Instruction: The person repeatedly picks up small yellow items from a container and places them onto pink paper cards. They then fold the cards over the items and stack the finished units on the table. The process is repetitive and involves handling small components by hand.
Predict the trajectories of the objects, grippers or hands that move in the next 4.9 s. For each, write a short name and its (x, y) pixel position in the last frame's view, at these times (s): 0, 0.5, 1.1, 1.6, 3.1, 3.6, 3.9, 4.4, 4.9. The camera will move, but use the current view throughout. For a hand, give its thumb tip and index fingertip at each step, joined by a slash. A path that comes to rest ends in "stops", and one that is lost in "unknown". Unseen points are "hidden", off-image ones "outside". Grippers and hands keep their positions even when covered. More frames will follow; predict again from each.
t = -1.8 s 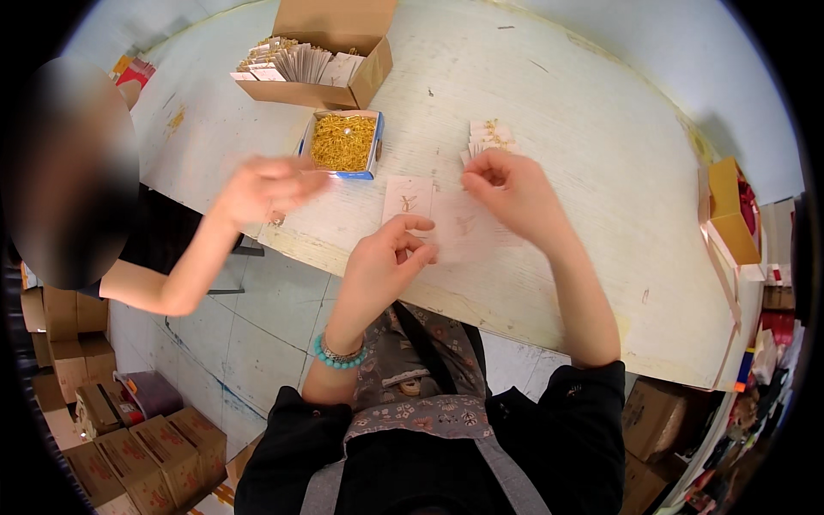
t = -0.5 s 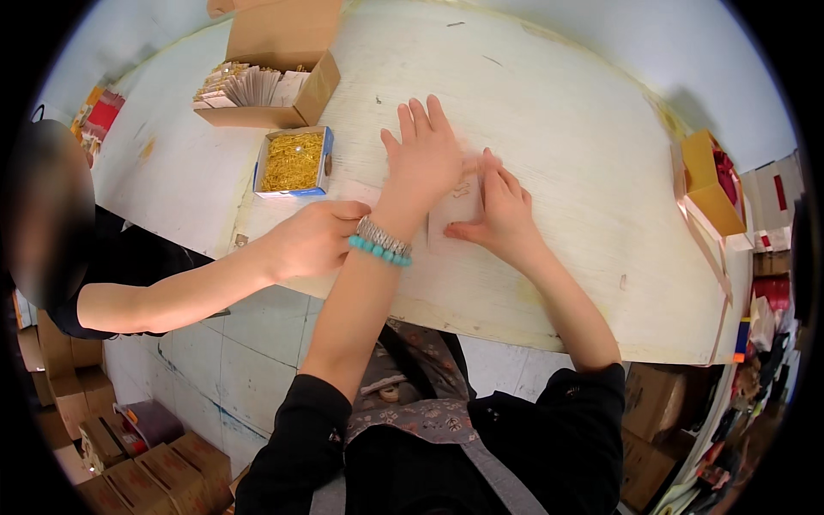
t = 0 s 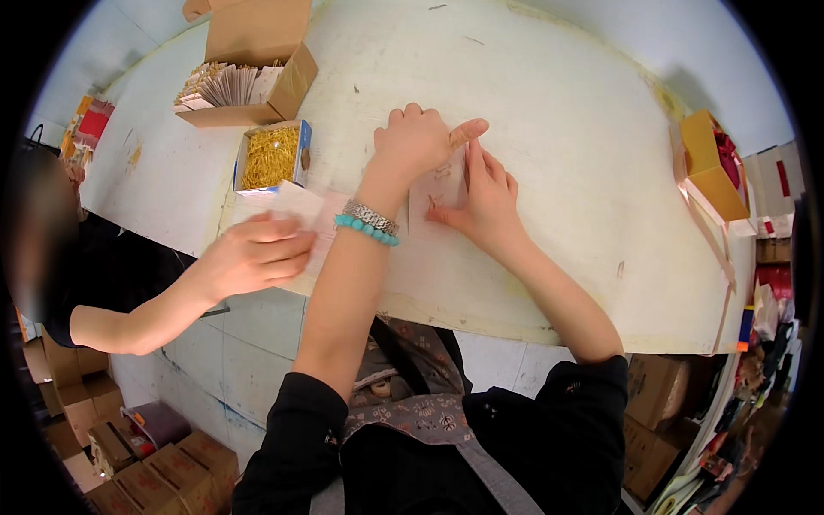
stack of pink cards with gold pins: (439, 184) (439, 181) (424, 178) (423, 170) (434, 178) (355, 103) (249, 83) (258, 106) (253, 86)
left hand: (482, 137)/(429, 135) (432, 195)/(417, 135) (423, 197)/(409, 142) (404, 206)/(395, 135) (425, 196)/(428, 139) (328, 116)/(330, 93) (241, 66)/(250, 62) (263, 86)/(279, 75) (204, 86)/(216, 51)
right hand: (432, 218)/(474, 142) (432, 224)/(462, 143) (431, 209)/(438, 150) (473, 182)/(448, 162) (464, 171)/(464, 134) (474, 172)/(467, 148) (451, 198)/(444, 172) (449, 210)/(441, 183) (439, 204)/(431, 181)

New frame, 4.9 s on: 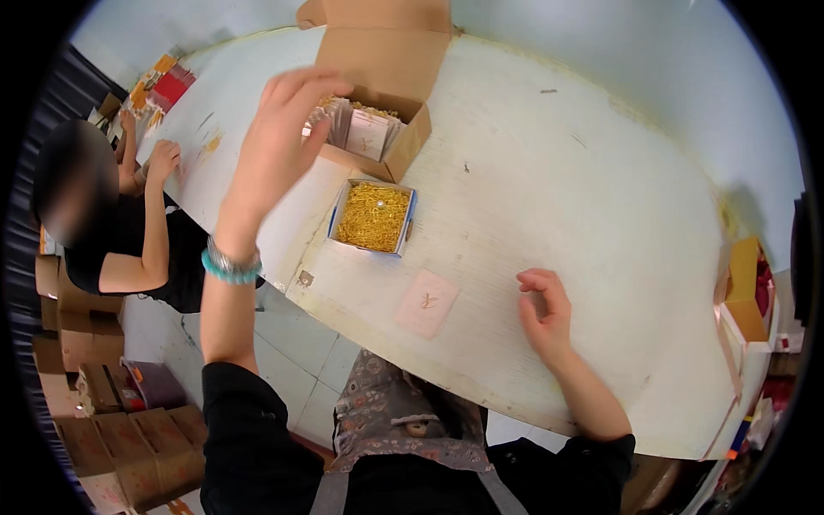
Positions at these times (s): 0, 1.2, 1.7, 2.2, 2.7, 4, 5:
pink paper card: (427, 303) (427, 303) (427, 303) (427, 303) (431, 295) (439, 297) (509, 229)
small gold safety pin: hidden hidden (405, 269) (400, 274) (447, 268) (435, 266) hidden
left hand: (325, 127)/(348, 96) (366, 249)/(365, 241) (400, 269)/(399, 258) (405, 275)/(405, 267) (428, 292)/(409, 275) (430, 290)/(411, 299) (370, 219)/(366, 216)
right hand: (516, 300)/(516, 280) (395, 216)/(401, 214) (410, 257)/(418, 264) (411, 266)/(414, 269) (453, 263)/(457, 264) (441, 259)/(445, 258) (511, 208)/(516, 193)

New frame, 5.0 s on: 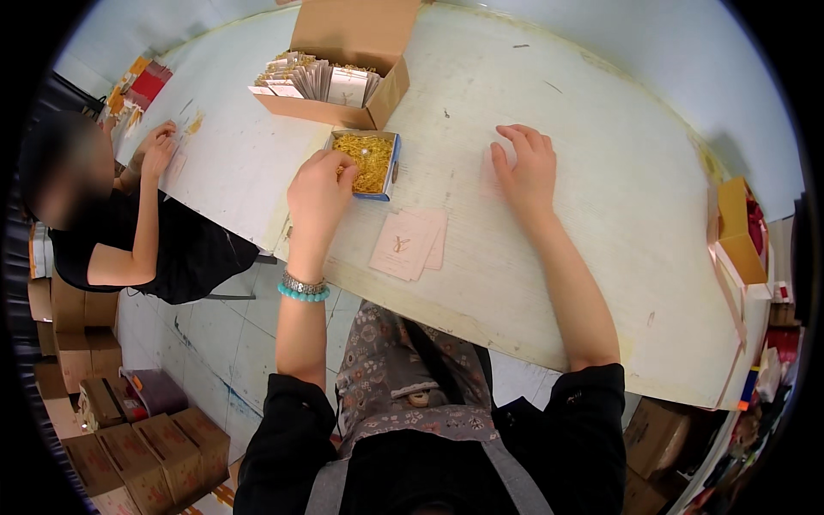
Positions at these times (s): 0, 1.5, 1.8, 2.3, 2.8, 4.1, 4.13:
pink paper card: (402, 245) (402, 245) (402, 245) (402, 245) (402, 244) (427, 231) (426, 231)
small gold safety pin: hidden (397, 200) (400, 206) (401, 207) (422, 210) hidden hidden
left hand: (354, 170)/(350, 168) (390, 209)/(386, 199) (397, 214)/(391, 207) (395, 213)/(395, 209) (393, 246)/(369, 227) (413, 245)/(397, 247) (418, 243)/(403, 246)
right hand: (494, 149)/(498, 134) (403, 195)/(405, 203) (405, 206)/(405, 212) (406, 208)/(405, 211) (425, 208)/(432, 211) (437, 201)/(444, 206) (437, 197)/(442, 201)

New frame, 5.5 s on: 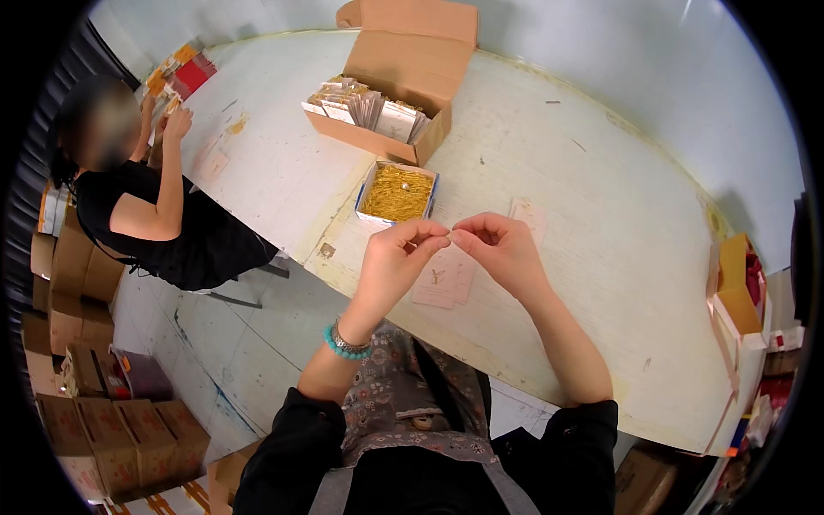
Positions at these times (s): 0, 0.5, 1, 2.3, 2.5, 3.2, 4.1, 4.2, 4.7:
pink paper card: (436, 277) (436, 277) (436, 277) (443, 275) (437, 269) (436, 270) (453, 273) (469, 260) (520, 228)
small gold safety pin: (449, 236) (447, 241) (448, 246) (453, 253) (452, 250) (451, 249) (458, 232) hidden hidden
left hand: (444, 243)/(441, 233) (442, 249)/(441, 243) (440, 253)/(438, 247) (435, 288)/(410, 273) (428, 284)/(409, 279) (415, 264)/(406, 259) (433, 280)/(430, 276) (433, 266)/(430, 262) (395, 203)/(392, 198)
right hand: (457, 235)/(458, 236) (454, 240)/(451, 244) (452, 244)/(452, 249) (457, 254)/(463, 260) (457, 251)/(462, 260) (452, 251)/(459, 260) (464, 231)/(466, 234) (483, 216)/(484, 217) (526, 195)/(532, 191)

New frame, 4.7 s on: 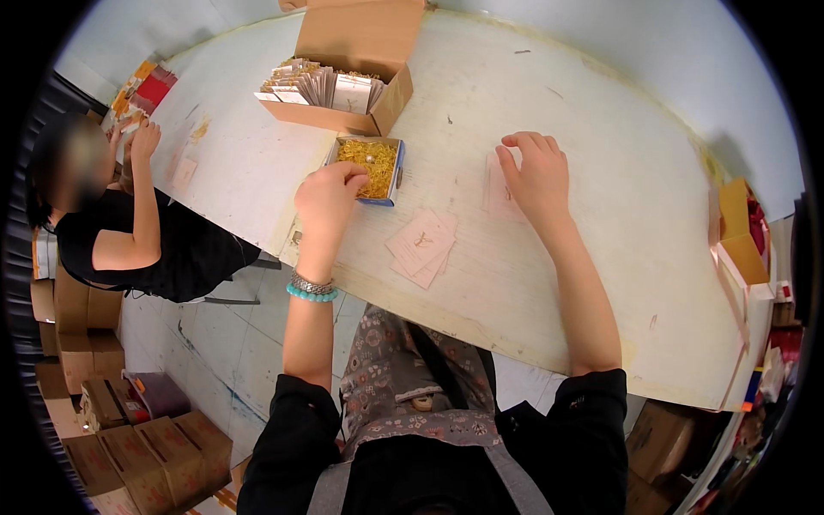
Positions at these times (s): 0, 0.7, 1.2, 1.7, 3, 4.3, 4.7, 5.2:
pink paper card: (421, 241) (421, 241) (421, 241) (421, 241) (424, 243) hidden hidden (510, 198)
small gold safety pin: hidden (421, 210) (420, 221) (422, 216) (434, 220) hidden hidden hidden
small gold safety pin: hidden hidden hidden hidden hidden hidden (374, 162) (424, 207)
left hand: (364, 178)/(360, 173) (411, 218)/(411, 206) (416, 230)/(410, 225) (412, 227)/(407, 222) (418, 241)/(407, 236) (361, 170)/(358, 168) (371, 168)/(372, 169) (421, 222)/(418, 208)
right hand: (503, 151)/(509, 145) (427, 211)/(427, 213) (426, 217)/(428, 220) (430, 210)/(429, 213) (439, 217)/(447, 224) (476, 181)/(474, 168) (456, 192)/(455, 183) (432, 205)/(430, 209)

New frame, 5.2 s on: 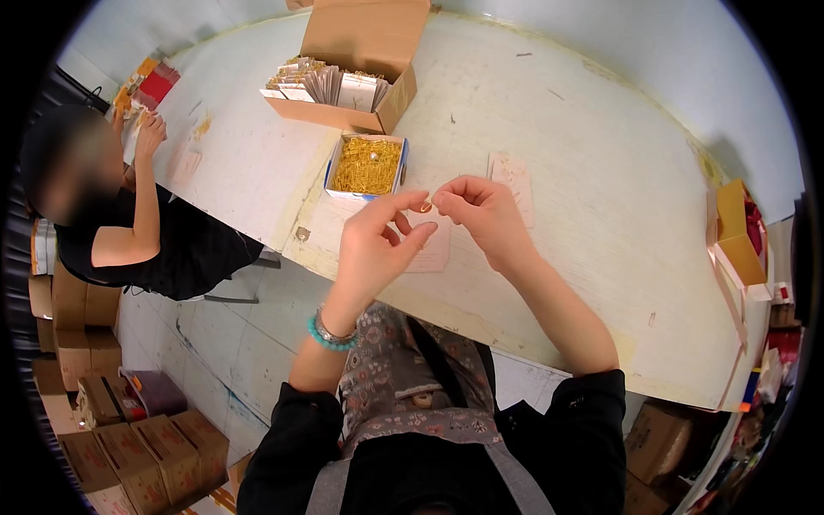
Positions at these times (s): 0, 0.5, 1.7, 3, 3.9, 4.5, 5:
pink paper card: (431, 245) hidden (426, 246) (439, 247) (509, 192) stops
small gold safety pin: (427, 203) (413, 235) (433, 220) (427, 215) hidden hidden hidden
small gold safety pin: hidden hidden hidden hidden hidden (424, 207) (417, 232)
left hand: (425, 218)/(422, 205) (410, 237)/(411, 227) (416, 240)/(398, 239) (425, 250)/(411, 252) (365, 175)/(362, 171) (418, 216)/(415, 205) (415, 238)/(414, 228)
right hand: (435, 201)/(433, 206) (421, 233)/(413, 239) (438, 219)/(444, 219) (441, 222)/(437, 215) (516, 162)/(518, 150) (432, 213)/(431, 214) (426, 230)/(417, 243)

